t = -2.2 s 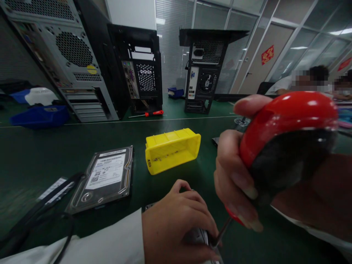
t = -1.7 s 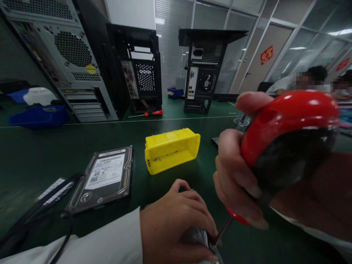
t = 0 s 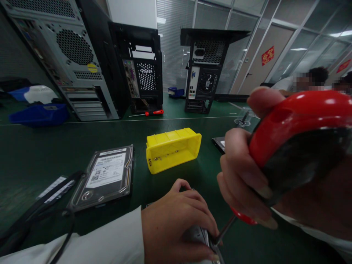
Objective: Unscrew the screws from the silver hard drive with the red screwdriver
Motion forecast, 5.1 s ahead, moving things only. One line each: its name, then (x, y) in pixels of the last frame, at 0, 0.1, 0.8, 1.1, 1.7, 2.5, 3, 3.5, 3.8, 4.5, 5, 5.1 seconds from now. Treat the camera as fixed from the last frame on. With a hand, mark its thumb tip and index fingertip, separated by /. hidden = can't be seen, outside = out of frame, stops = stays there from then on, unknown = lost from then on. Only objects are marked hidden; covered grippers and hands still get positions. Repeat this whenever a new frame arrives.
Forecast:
left hand: outside/(224, 254) outside/(224, 251) outside/(222, 251) outside/(218, 251) (208, 249)/(211, 250) (204, 248)/(211, 245) outside/(219, 247) (220, 260)/(220, 252) (221, 259)/(221, 250) (224, 263)/(220, 251) outside/(222, 249) outside/(221, 249)

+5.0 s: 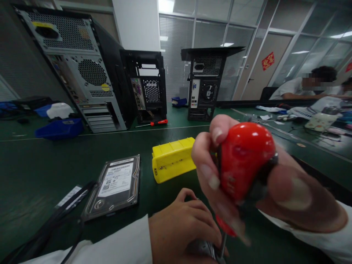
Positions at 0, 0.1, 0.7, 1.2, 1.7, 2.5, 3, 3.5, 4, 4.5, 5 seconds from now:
red and black screwdriver: hidden hidden hidden hidden hidden hidden hidden (216, 181) (221, 179) (226, 177) hidden

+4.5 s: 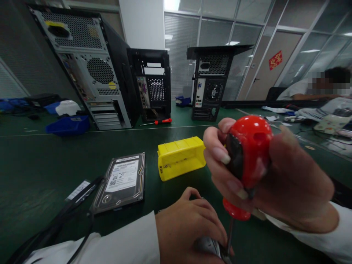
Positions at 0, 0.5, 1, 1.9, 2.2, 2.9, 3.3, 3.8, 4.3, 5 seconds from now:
red and black screwdriver: (244, 174) hidden hidden (239, 173) (243, 169) (251, 170) (252, 167) (256, 166) (257, 168) (261, 171)

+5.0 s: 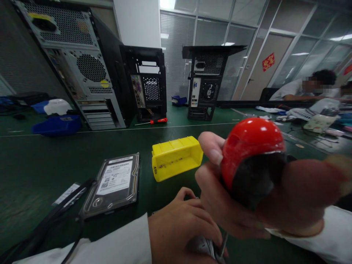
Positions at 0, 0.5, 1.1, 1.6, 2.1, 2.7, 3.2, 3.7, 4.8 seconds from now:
left hand: outside/(228, 260) outside outside outside/(220, 263) outside/(227, 262) outside/(228, 262) outside/(229, 256) outside/(226, 255) outside/(226, 263)

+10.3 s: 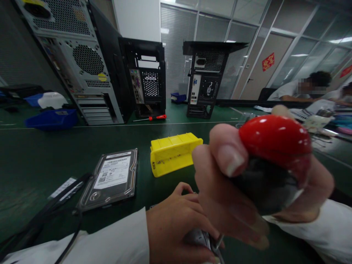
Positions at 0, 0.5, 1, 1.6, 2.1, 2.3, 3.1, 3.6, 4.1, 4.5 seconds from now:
left hand: (229, 254)/(220, 254) (227, 263)/(220, 252) (224, 262)/(220, 251) outside/(224, 251) outside/(220, 256) outside/(222, 254) outside/(222, 252) outside/(223, 252) stops

